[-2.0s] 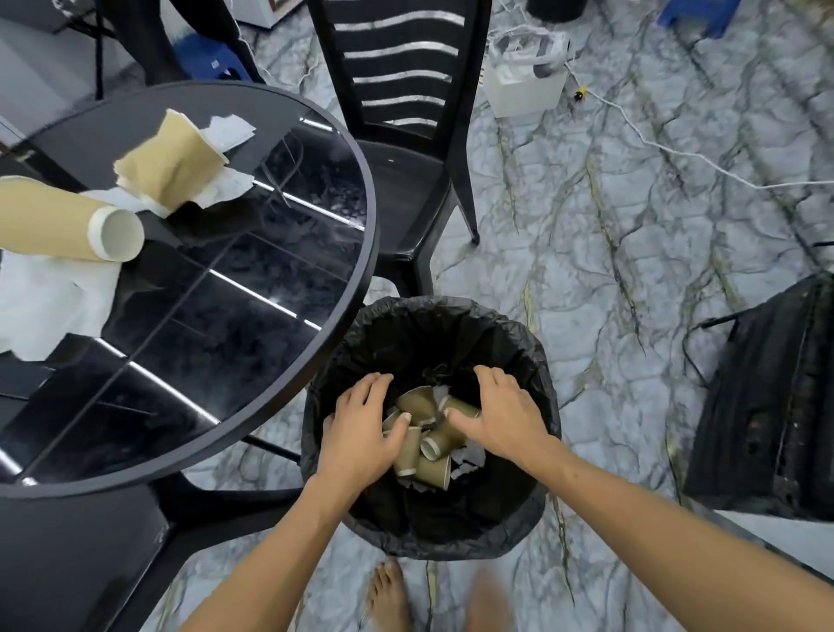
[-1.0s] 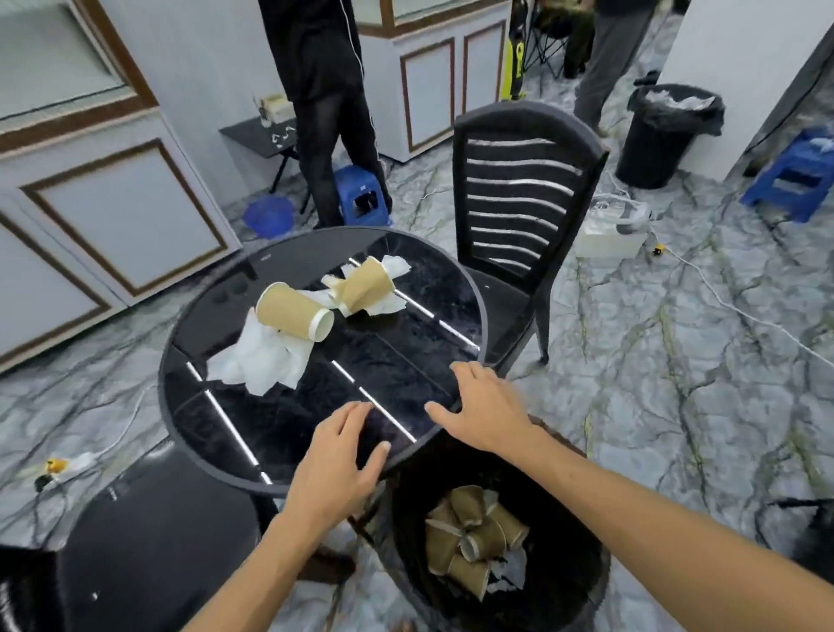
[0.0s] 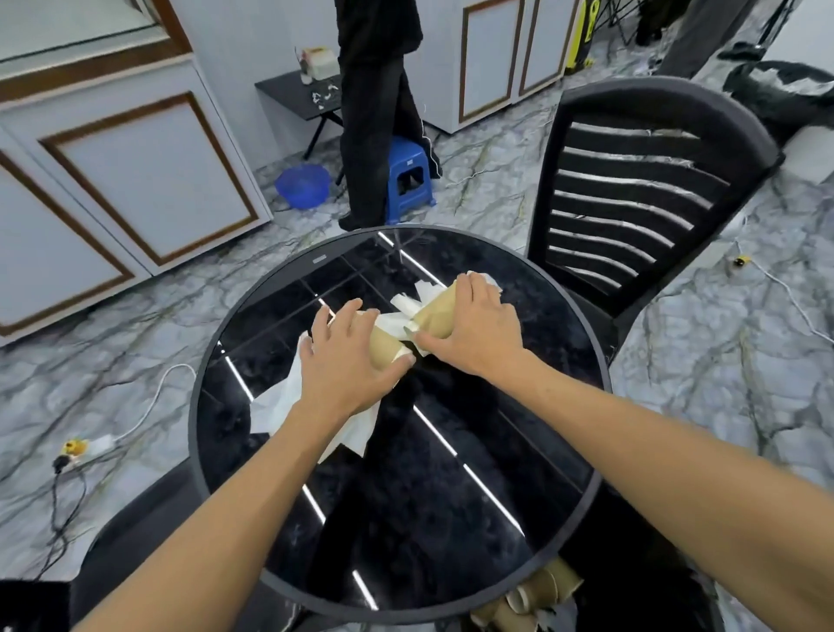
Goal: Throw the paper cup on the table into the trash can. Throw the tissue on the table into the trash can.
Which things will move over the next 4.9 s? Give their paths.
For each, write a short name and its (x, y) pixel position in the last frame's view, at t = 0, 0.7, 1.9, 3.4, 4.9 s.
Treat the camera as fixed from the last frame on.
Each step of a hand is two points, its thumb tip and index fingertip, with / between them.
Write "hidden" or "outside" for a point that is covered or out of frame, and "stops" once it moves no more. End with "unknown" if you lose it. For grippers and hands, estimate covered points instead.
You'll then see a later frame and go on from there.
brown paper cup: (380, 345) (383, 348) (614, 497) (558, 607) (558, 607)
brown paper cup: (440, 313) (434, 316) (687, 527) outside outside
large white tissue: (302, 407) (302, 407) (302, 407) (302, 407) (322, 383)
left hand: (412, 356)/(377, 311) (413, 363)/(381, 322) outside/(713, 521) outside/(638, 598) (368, 395)/(353, 350)
right hand: (411, 332)/(463, 280) (408, 333)/(466, 285) (755, 631)/(816, 547) (659, 629)/(681, 560) (433, 315)/(459, 293)

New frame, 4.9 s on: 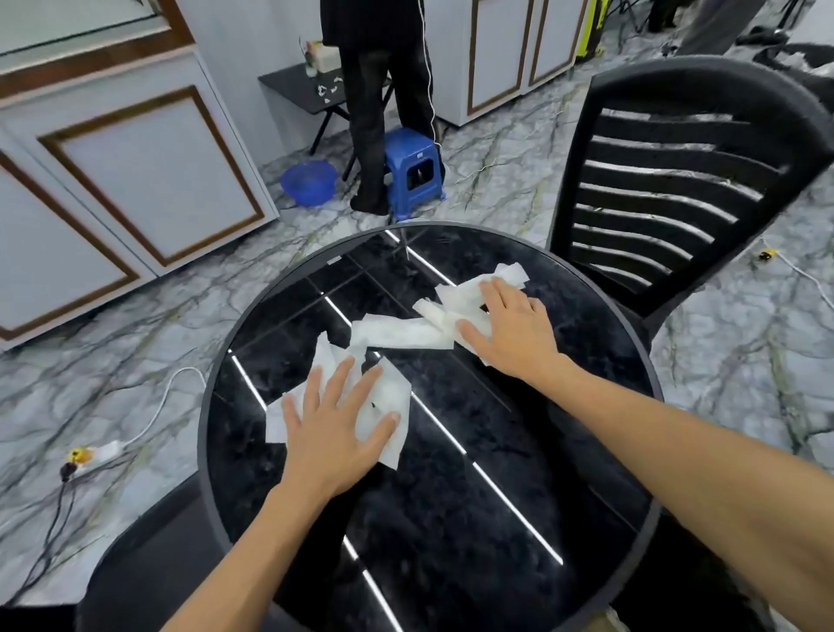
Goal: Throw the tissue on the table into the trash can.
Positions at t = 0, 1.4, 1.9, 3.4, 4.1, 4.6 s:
large white tissue: (341, 397) (441, 451) (583, 505) (541, 624) stops
crumpled white tissue: (469, 300) (563, 409) (677, 506) (588, 598) stops
left hand: (394, 412)/(375, 362) (514, 503)/(516, 455) outside/(743, 567) outside (428, 571)/(398, 493) (431, 561)/(400, 494)
right hand: (463, 322)/(488, 296) (624, 472)/(627, 472) outside/(827, 614) (749, 617)/(746, 569) (475, 429)/(489, 374) (399, 331)/(418, 297)

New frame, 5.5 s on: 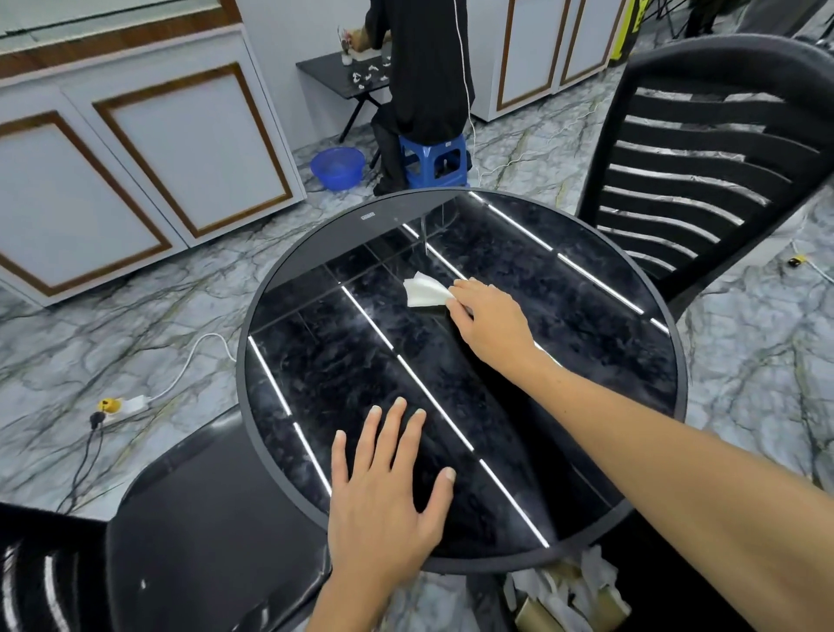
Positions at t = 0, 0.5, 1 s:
folded white tissue strip: (430, 292) (488, 322) (705, 403)
left hand: (447, 469)/(420, 413) (450, 470)/(420, 411) (684, 523)/(646, 440)
right hand: (459, 297)/(466, 315) (524, 335)/(529, 355) (748, 440)/(735, 416)

